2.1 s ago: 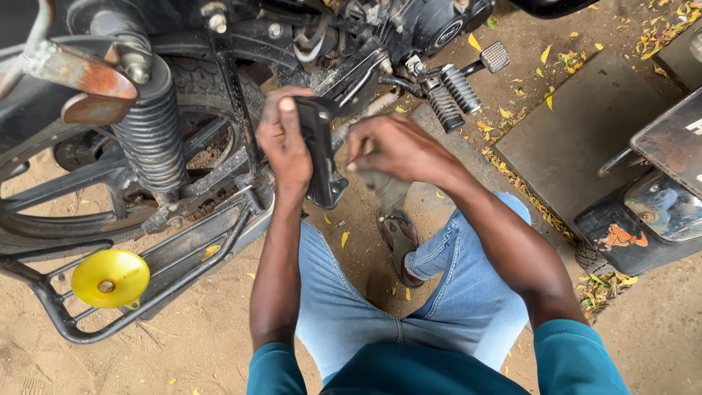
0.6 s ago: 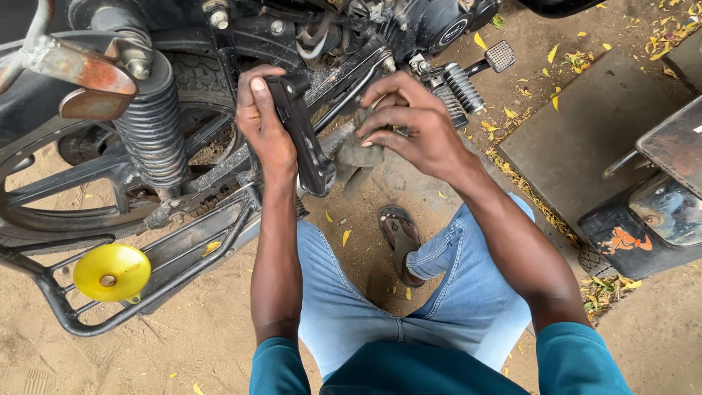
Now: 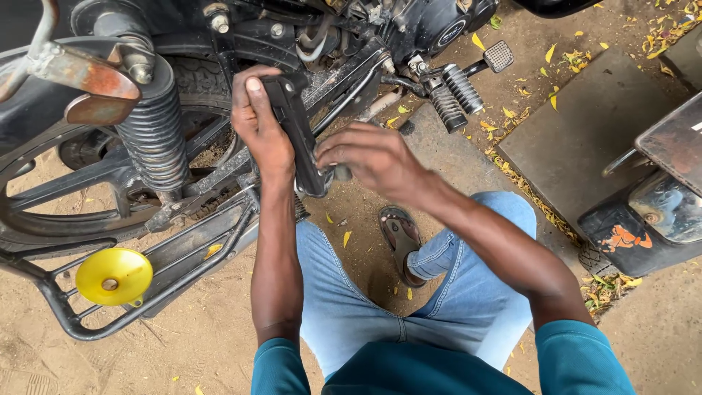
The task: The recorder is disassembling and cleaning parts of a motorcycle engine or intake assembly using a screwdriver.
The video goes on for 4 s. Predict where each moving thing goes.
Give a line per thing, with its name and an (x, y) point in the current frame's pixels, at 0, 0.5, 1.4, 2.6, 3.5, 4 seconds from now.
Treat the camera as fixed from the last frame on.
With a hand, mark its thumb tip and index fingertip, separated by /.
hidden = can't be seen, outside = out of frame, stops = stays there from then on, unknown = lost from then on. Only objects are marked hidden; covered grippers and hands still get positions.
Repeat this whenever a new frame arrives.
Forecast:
black plastic air filter cover: (297, 134) (306, 136) (319, 131) (295, 100) (306, 89) (291, 87)
dirty grey rag: (342, 170) (346, 179) (381, 162) (359, 168) (370, 139) (361, 151)
left hand: (253, 80)/(277, 77) (271, 80)/(293, 80) (282, 77)/(299, 69) (246, 50)/(266, 39) (250, 80)/(250, 40) (233, 91)/(230, 57)
right hand: (338, 153)/(324, 153) (335, 154)/(328, 153) (360, 155)/(358, 147) (362, 147)/(358, 149) (362, 130)/(373, 115) (368, 138)/(364, 140)

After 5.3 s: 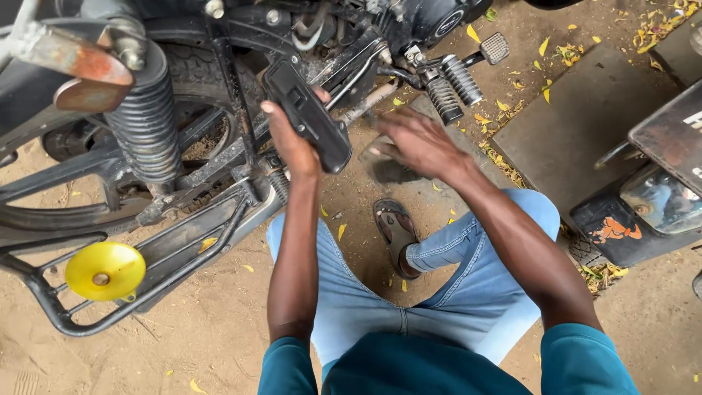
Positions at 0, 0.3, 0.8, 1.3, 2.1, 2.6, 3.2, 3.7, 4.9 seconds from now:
black plastic air filter cover: (306, 114) (332, 95) (343, 65) (335, 53) (334, 12) (319, 7) (319, 1) outside (343, 31)
left hand: (268, 101)/(309, 80) (294, 102)/(290, 64) (343, 82)/(333, 62) (329, 66)/(316, 46) (305, 6)/outside outside outside outside (280, 13)/outside
right hand: (392, 160)/(387, 154) (362, 143)/(354, 102) (376, 101)/(372, 77) (350, 116)/(373, 55) (324, 28)/outside unknown

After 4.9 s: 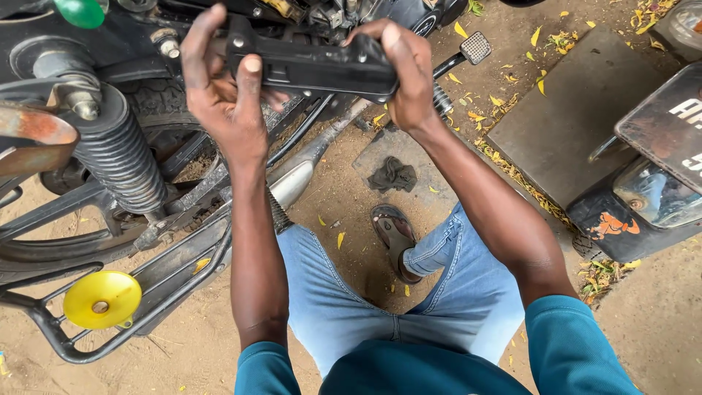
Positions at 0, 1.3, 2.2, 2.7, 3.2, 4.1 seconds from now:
black plastic air filter cover: (313, 64) (374, 35) (291, 16) (290, 13) (295, 19) (278, 10)
left hand: (247, 54)/(212, 26) (318, 70)/(330, 68) (255, 13)/outside (244, 2)/outside (246, 6)/outside (237, 12)/outside
right hand: (388, 59)/(359, 46) (368, 75)/outside (316, 49)/(328, 4) (312, 41)/outside (314, 45)/outside (304, 45)/(307, 1)

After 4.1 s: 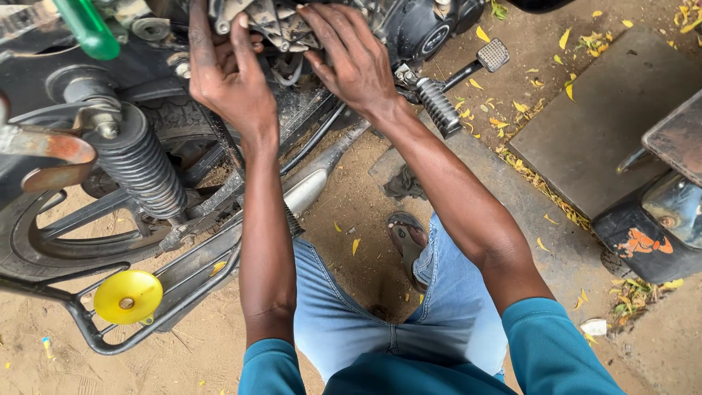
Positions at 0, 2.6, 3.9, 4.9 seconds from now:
black plastic air filter cover: (276, 21) (270, 23) (263, 21) (261, 25)
left hand: (234, 25)/(197, 1) (234, 24)/outside (230, 28)/(195, 1) (245, 39)/(177, 14)
right hand: (306, 53)/(306, 10) outside (297, 61)/(296, 18) (291, 64)/(287, 31)

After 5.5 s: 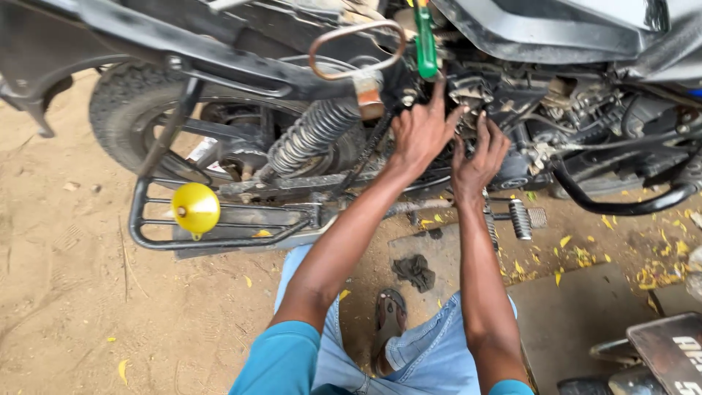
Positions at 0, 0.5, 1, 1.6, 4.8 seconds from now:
black plastic air filter cover: (469, 99) (453, 99) (446, 118) (461, 114) (501, 56)
left hand: (462, 108)/(434, 71) (448, 109)/(422, 73) (450, 118)/(432, 78) (461, 106)/(442, 64) (494, 80)/(475, 36)
right hand: (459, 136)/(483, 115) (471, 64)/(473, 62) unknown

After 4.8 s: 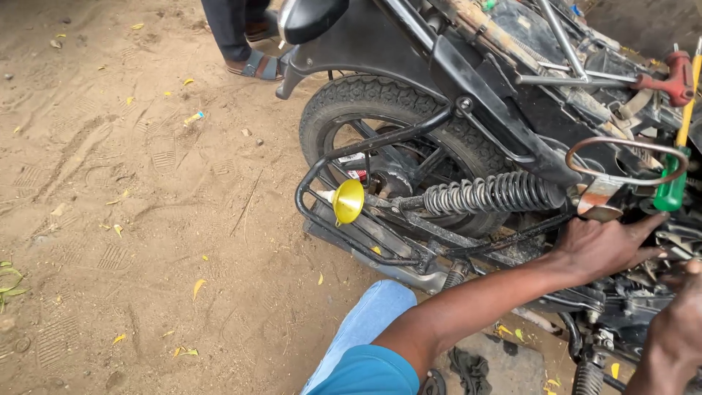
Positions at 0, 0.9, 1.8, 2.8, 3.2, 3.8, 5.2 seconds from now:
black plastic air filter cover: (680, 244) (684, 238) (683, 235) (680, 235) (680, 235) (680, 235) (662, 241)
small metal screw: hidden (655, 288) (637, 277) (635, 276) (635, 277) (634, 275) hidden
left hand: (658, 259)/(660, 210) (662, 250)/(665, 198) (660, 244)/(662, 199) (659, 243)/(663, 197) (661, 243)/(664, 197) (660, 241)/(661, 196) (642, 245)/(648, 196)
right hand: (695, 277)/(682, 270) (634, 281)/(648, 287) (630, 279)/(638, 280) (629, 277)/(635, 276) stops

